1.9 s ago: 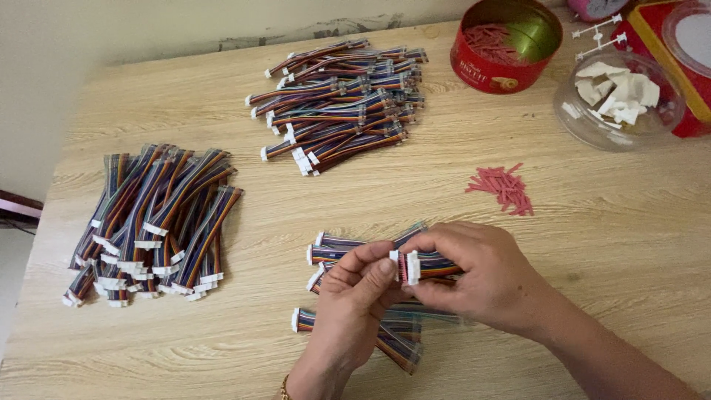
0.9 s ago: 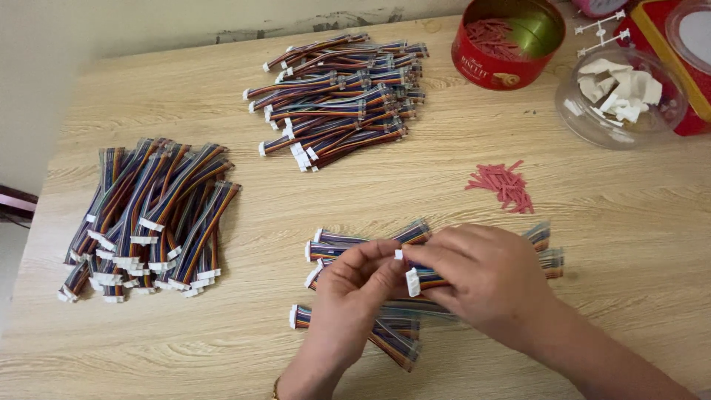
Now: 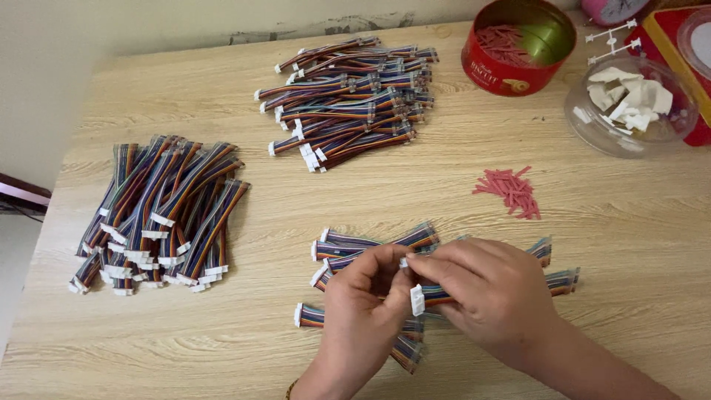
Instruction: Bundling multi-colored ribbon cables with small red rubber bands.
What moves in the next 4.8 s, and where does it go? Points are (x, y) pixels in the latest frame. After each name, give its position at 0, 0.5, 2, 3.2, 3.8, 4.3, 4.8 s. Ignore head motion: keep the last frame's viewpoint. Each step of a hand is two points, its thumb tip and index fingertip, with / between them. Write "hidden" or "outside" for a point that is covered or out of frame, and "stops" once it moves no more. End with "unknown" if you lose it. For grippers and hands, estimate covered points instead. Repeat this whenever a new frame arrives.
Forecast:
rainbow ribbon cable with white connector: (478, 264) (464, 267) (464, 272) (477, 268) (480, 269) (455, 260) (467, 252)
rainbow ribbon cable with white connector: (494, 290) (485, 289) (480, 284) (493, 267) (493, 266) (565, 270) (496, 280)
small red rubber band: hidden hidden hidden (413, 270) (417, 270) (402, 261) (403, 269)
left hand: (408, 272)/(413, 259) (408, 272)/(414, 261) (409, 272)/(411, 253) (411, 278)/(418, 256) (410, 272)/(417, 254) (393, 260)/(400, 247) (397, 271)/(403, 259)
right hand: (433, 306)/(415, 260) (427, 304)/(412, 261) (425, 301)/(412, 261) (427, 275)/(450, 268) (430, 275)/(443, 267) (486, 295)/(496, 273) (424, 280)/(444, 274)

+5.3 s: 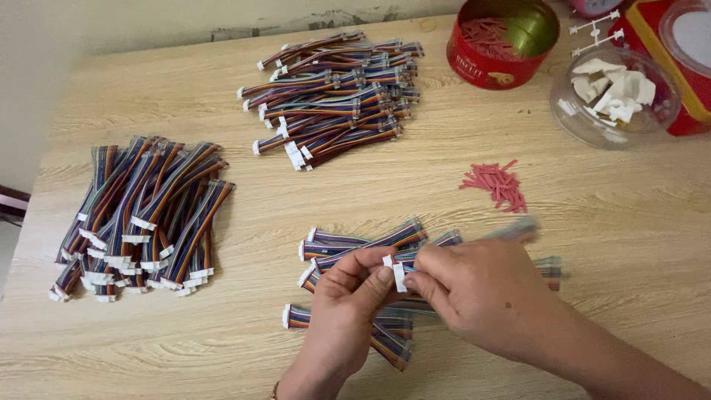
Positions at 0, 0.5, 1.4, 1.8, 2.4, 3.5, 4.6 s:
rainbow ribbon cable with white connector: (467, 267) (473, 268) (470, 275) (463, 284) (440, 263) (413, 288) (413, 288)
rainbow ribbon cable with white connector: (469, 251) (462, 255) (455, 261) (455, 265) (474, 252) (401, 262) (395, 263)
small red rubber band: (393, 267) (398, 275) (398, 277) (399, 283) (385, 265) hidden hidden
left hand: (388, 269)/(394, 257) (391, 276)/(398, 261) (392, 278)/(401, 266) (395, 287)/(403, 274) (374, 260)/(387, 249) (344, 272)/(345, 264) (332, 287)/(334, 276)
right hand: (414, 282)/(432, 274) (415, 278)/(440, 274) (414, 285)/(433, 281) (415, 293)/(439, 292) (429, 271)/(428, 263) (402, 285)/(406, 270) (468, 182)/(467, 178)

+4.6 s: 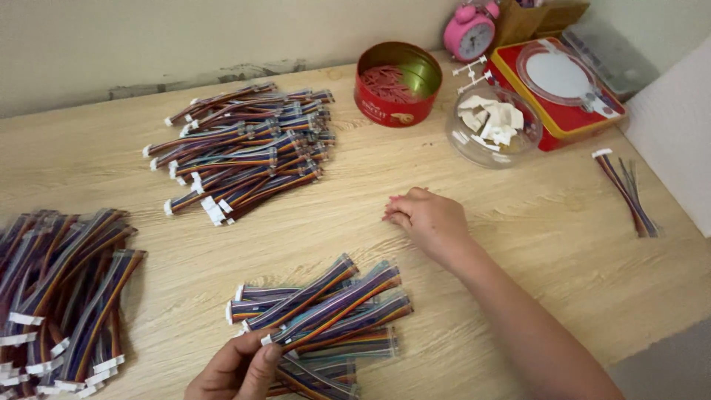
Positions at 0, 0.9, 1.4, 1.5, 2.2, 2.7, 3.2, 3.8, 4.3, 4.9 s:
rainbow ribbon cable with white connector: (333, 308) (320, 291) (318, 298) (319, 299) (345, 306) (347, 304) (357, 306) (361, 307) (363, 306) (369, 303)
small red rubber band: (389, 213) (405, 205) (408, 210) (395, 217) (281, 335) (286, 337) (295, 334) (292, 337) (296, 333) hidden
left hand: (269, 349)/(270, 336) (266, 332)/(267, 321) (267, 337)/(271, 323) (268, 336)/(272, 323) (285, 332)/(296, 322) (287, 328)/(295, 325) (279, 326)/(296, 321) (276, 324)/(288, 330) (282, 324)/(296, 327) (297, 337)/(306, 324)
right hand: (389, 216)/(388, 212) (414, 209)/(405, 206) (415, 209)/(409, 216) (407, 224)/(399, 228) (305, 357)/(271, 313) (300, 367)/(289, 322) (297, 357)/(290, 322) (298, 360)/(291, 327) (302, 356)/(291, 325) (311, 358)/(293, 329)

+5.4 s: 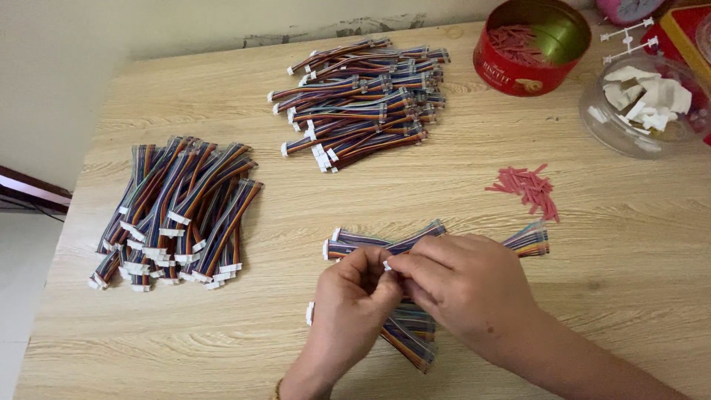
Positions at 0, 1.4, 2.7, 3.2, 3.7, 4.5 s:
rainbow ribbon cable with white connector: (467, 256) (444, 257) (450, 269) (401, 273) (368, 247) (404, 227)
rainbow ribbon cable with white connector: hidden hidden hidden (302, 141) (314, 105) (372, 94)
left hand: (396, 273)/(401, 270) (390, 263)/(393, 253) (386, 267)/(392, 258) (353, 284)/(353, 277) (311, 265)/(316, 255) (331, 253)/(343, 248)
right hand: (411, 295)/(394, 262) (401, 279)/(382, 252) (403, 291)/(384, 254) (283, 149)/(282, 144) (274, 124)/(284, 122) (348, 77)/(332, 82)

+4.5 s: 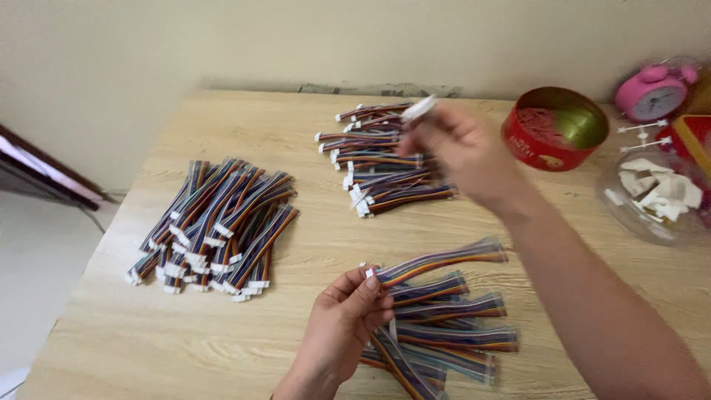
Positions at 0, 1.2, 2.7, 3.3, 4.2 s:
rainbow ribbon cable with white connector: (439, 262) (470, 294) (483, 298) (484, 302) (485, 304)
rainbow ribbon cable with white connector: (435, 144) (455, 276) (462, 281) (455, 286) (485, 296)
small red rubber band: hidden (399, 296) (411, 301) (419, 311) (415, 310)
left hand: (369, 276)/(378, 274) (394, 300)/(399, 294) (405, 303)/(412, 300) (416, 315)/(421, 311) (407, 307)/(417, 305)
right hand: (418, 129)/(403, 131) (413, 300)/(429, 302) (423, 312)/(440, 310) (436, 316)/(450, 316) (429, 311)/(442, 314)

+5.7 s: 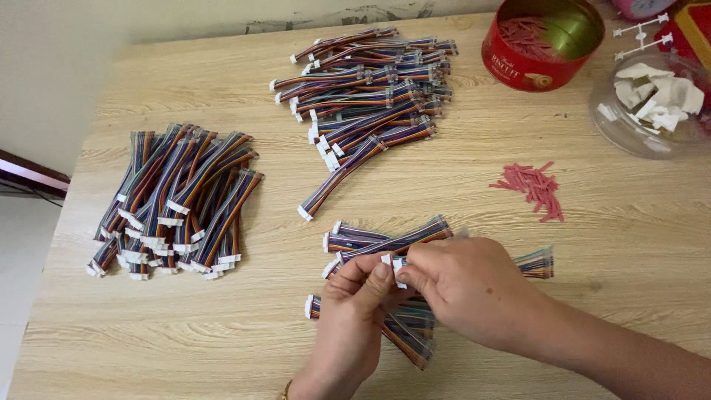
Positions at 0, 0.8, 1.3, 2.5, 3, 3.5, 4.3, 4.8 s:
rainbow ribbon cable with white connector: (469, 266) (471, 264) (431, 287) (439, 287) (439, 287) (439, 287) hidden hidden
rainbow ribbon cable with white connector: (439, 251) (444, 251) (443, 254) (399, 244) (434, 236) (430, 233) (449, 257) (453, 262)
small red rubber band: hidden hidden hidden (553, 213) (560, 207) (444, 256) (381, 263) (389, 263)
left hand: (382, 264)/(392, 263) (382, 270)/(394, 266) (379, 273)/(386, 262) (335, 251)/(344, 252) (349, 247)/(365, 254) (362, 246)/(374, 251) (374, 257)/(388, 263) (385, 260)/(394, 264)
right hand: (403, 274)/(423, 276) (405, 273)/(419, 273) (401, 269)/(410, 272) (560, 217)/(556, 212) (571, 212)/(574, 203) (460, 281)/(450, 258) (391, 280)/(381, 247) (397, 285)/(390, 250)

